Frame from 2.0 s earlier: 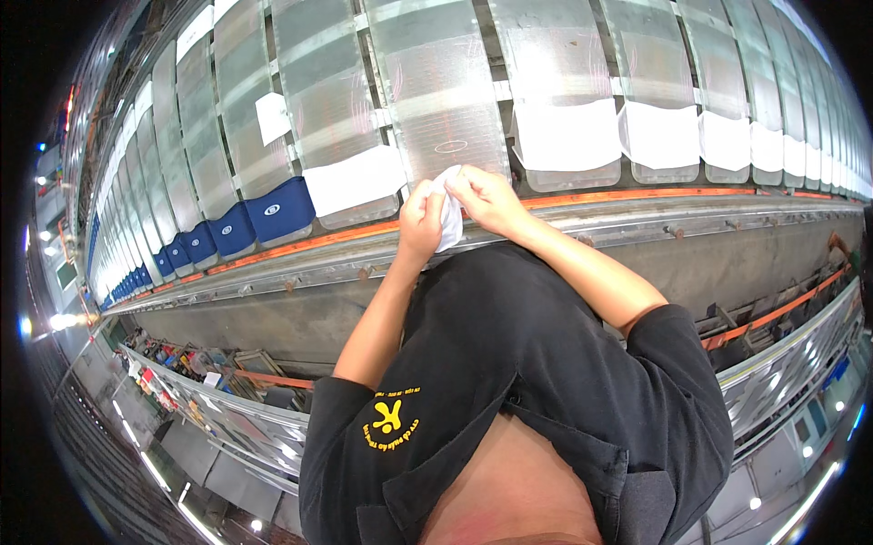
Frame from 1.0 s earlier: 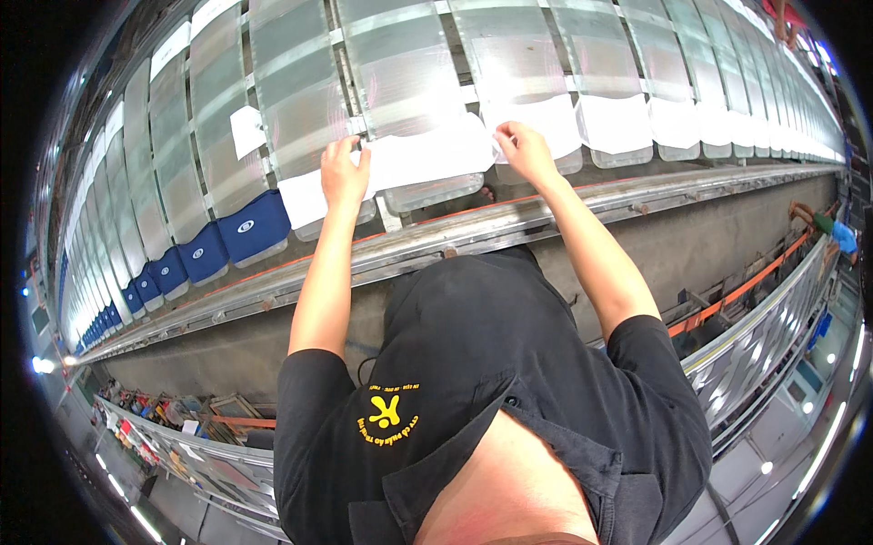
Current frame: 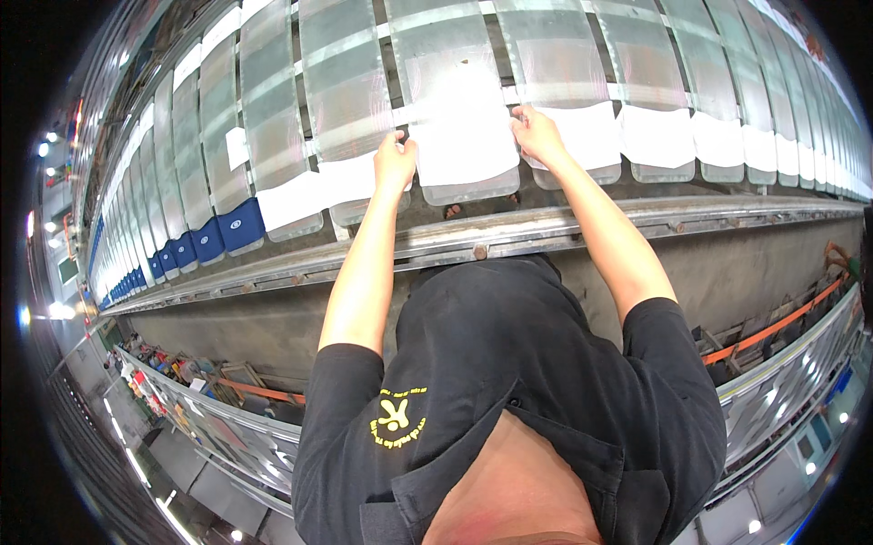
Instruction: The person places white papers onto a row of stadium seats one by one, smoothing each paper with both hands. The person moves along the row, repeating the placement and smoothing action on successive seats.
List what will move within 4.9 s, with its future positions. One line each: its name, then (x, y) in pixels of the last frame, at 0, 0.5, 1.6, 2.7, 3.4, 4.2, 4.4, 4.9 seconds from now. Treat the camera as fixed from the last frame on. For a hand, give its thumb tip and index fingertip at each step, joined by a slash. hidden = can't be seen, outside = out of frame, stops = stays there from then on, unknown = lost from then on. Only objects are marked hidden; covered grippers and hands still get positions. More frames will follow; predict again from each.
white fabric piece with oval logo: (465, 150) (467, 151) (461, 176) (466, 203) (469, 162) (470, 152) stops
left hand: (413, 143)/(402, 135) (419, 131)/(416, 132) (452, 163)/(460, 171) (408, 193)/(410, 200) (416, 151)/(404, 150) (446, 175)/(436, 172) (484, 135)/(475, 135) (502, 120)/(496, 122)
right hand: (514, 123)/(515, 112) (511, 117)/(515, 117) (458, 162)/(462, 173) (508, 177)/(513, 183) (521, 147)/(532, 139) (587, 150)/(591, 141) (596, 114)/(601, 107) (591, 122)/(590, 125)

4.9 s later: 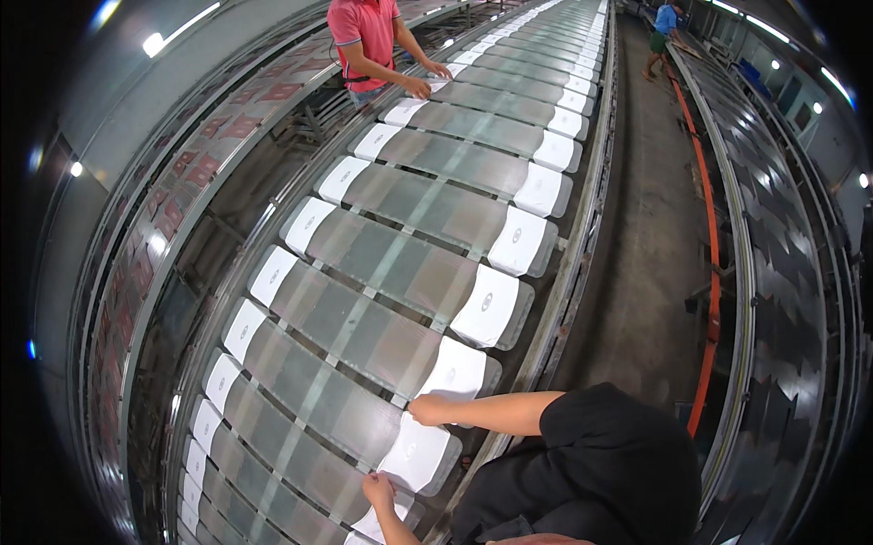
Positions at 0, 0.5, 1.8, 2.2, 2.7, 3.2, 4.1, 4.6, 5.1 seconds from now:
white fabric piece with oval logo: (416, 452) (412, 450) (415, 452) (413, 456) (426, 472) (430, 463) (417, 451) stops
left hand: (380, 470)/(380, 473) (388, 465)/(389, 466) (412, 450)/(416, 451) (424, 458)/(423, 458) (422, 487)/(420, 487) (406, 479)/(405, 483) (420, 478)/(415, 478) (416, 429)/(405, 430) (408, 398)/(406, 402)
right hand: (418, 417)/(422, 416) (409, 419)/(416, 418) (403, 437)/(415, 450) (410, 448)/(424, 458) (438, 457)/(455, 446) (438, 431)/(437, 424) (452, 440)/(451, 419) (449, 336)/(446, 329) (445, 338)/(446, 335)

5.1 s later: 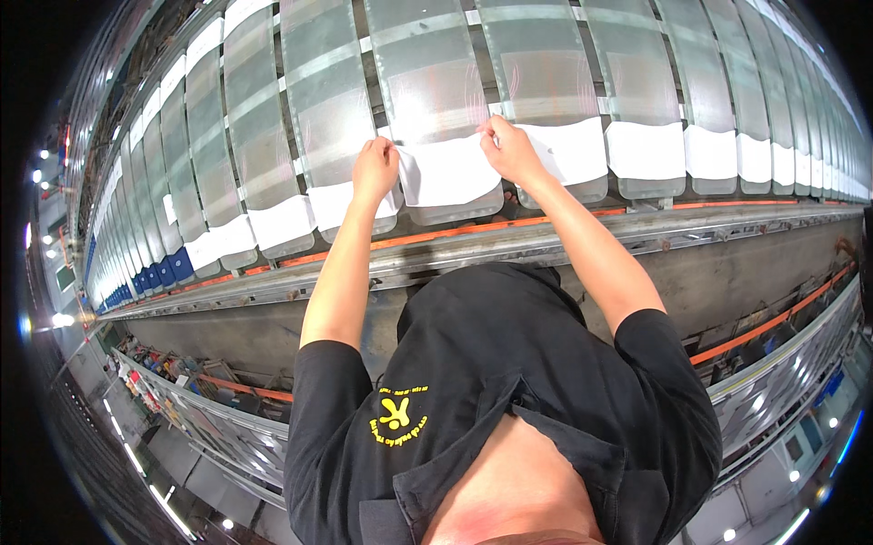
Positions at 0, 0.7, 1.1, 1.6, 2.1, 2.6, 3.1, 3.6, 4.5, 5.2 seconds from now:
white fabric piece with oval logo: (447, 170) (453, 168) (446, 166) (445, 177) (451, 225) (452, 185) (452, 178) (444, 183) stops
left hand: (394, 146)/(389, 148) (424, 157)/(420, 162) (437, 167)/(444, 177) (437, 185)/(441, 195) (409, 216)/(409, 222) (402, 166)/(391, 164) (403, 193)/(416, 202) (494, 140)/(478, 133) (543, 155)/(528, 164) (543, 168)/(552, 171)
right hand: (486, 133)/(490, 131) (472, 149)/(476, 145) (448, 165)/(453, 168) (447, 189)/(453, 187) (483, 201)/(488, 203) (501, 162)/(508, 152) (500, 200)/(509, 185) (590, 121)/(592, 118) (564, 154)/(572, 161) (563, 170)/(569, 189)

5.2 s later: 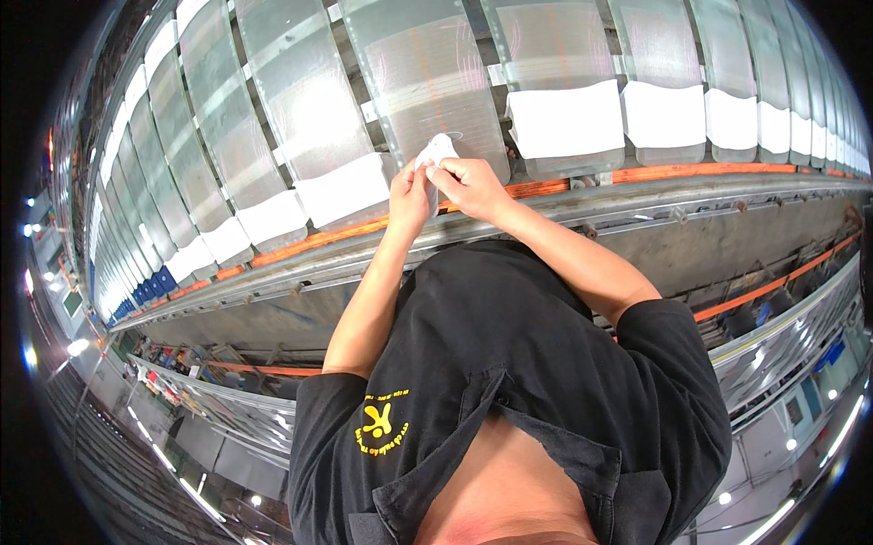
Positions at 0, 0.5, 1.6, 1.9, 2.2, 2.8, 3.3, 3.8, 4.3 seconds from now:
white fabric piece with oval logo: (435, 159) (428, 177) (449, 151) (442, 145) (451, 142) (437, 148) stops
left hand: (424, 162)/(438, 162) (416, 173)/(427, 173) (391, 138)/(378, 141) (410, 171)/(399, 162) (414, 176)/(402, 168) (503, 100)/(484, 92) (524, 102)/(518, 106) (539, 121)/(542, 122) (547, 126)/(552, 132)
right hand: (431, 170)/(448, 185) (421, 195)/(444, 206) (495, 109)/(506, 98) (492, 149)/(510, 122) (509, 157)/(523, 142) (598, 84)/(597, 79) (604, 86)/(601, 87) (570, 120)/(575, 137) (567, 137)/(577, 154)

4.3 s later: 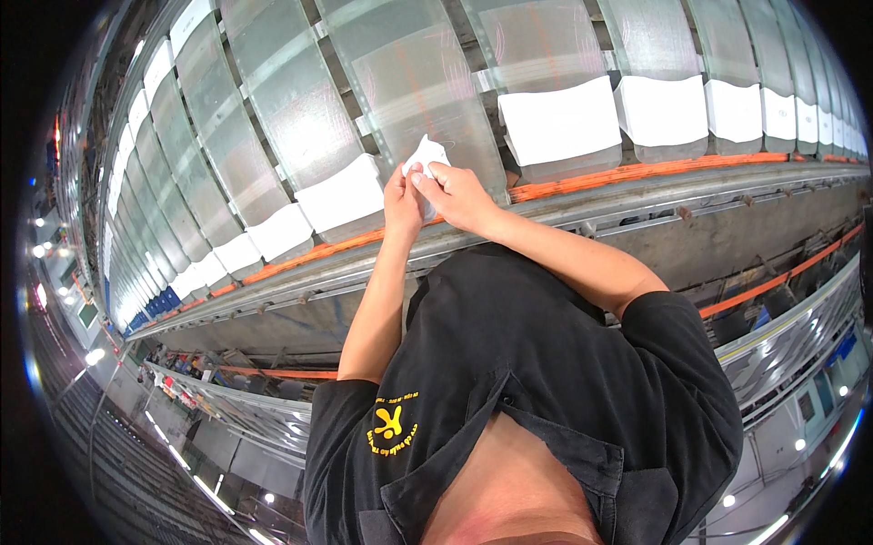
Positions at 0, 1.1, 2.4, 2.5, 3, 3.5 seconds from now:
white fabric piece with oval logo: (427, 163) (436, 210) (453, 174) stops
left hand: (415, 165)/(425, 168) (395, 201)/(401, 207) (408, 193)/(401, 187) (424, 180)/(416, 172) (488, 107)/(479, 106) (535, 107)/(520, 121)
right hand: (417, 179)/(439, 191) (467, 195)/(473, 197) (530, 160)/(543, 137) (579, 136)/(587, 122) (604, 83)/(603, 79) (583, 97)/(591, 100)

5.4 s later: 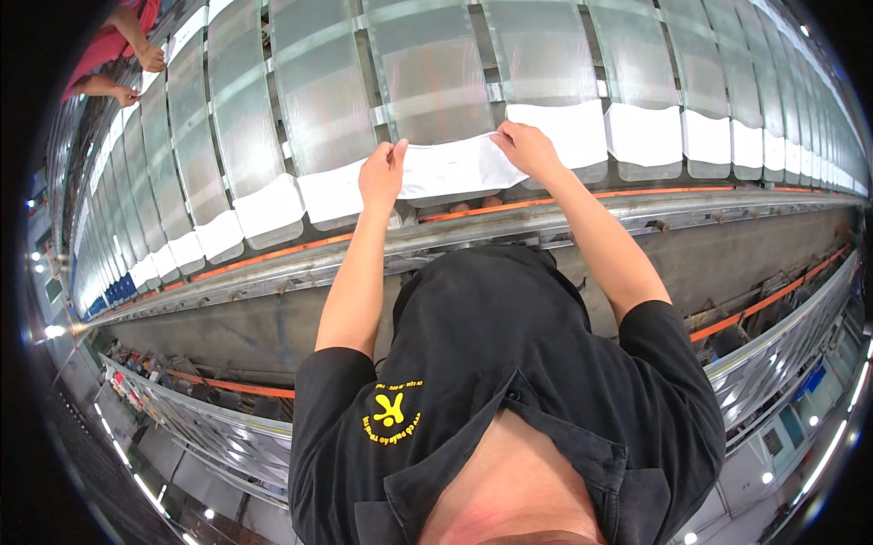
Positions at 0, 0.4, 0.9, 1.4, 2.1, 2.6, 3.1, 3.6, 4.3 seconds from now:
white fabric piece with oval logo: (456, 166) (450, 162) (352, 184) stops
white fabric piece with oval logo: (561, 134) (561, 134) (561, 134) (558, 141) (564, 145) (576, 156) (576, 162) (587, 187) (565, 147)
left hand: (404, 144)/(395, 159) (409, 182)/(397, 186) (483, 130)/(471, 132) (489, 117)/(479, 114) (534, 135)/(537, 142) (535, 150)/(539, 156) (532, 155)/(536, 162) (516, 175)/(510, 181) (524, 155)/(498, 147)
right hand: (495, 137)/(504, 138) (486, 171)/(501, 153) (599, 116)/(603, 110) (598, 112)/(597, 112) (564, 142)/(565, 156) (576, 163)/(578, 173) (579, 172)/(581, 179) (621, 161)/(618, 163) (592, 161)/(599, 144)

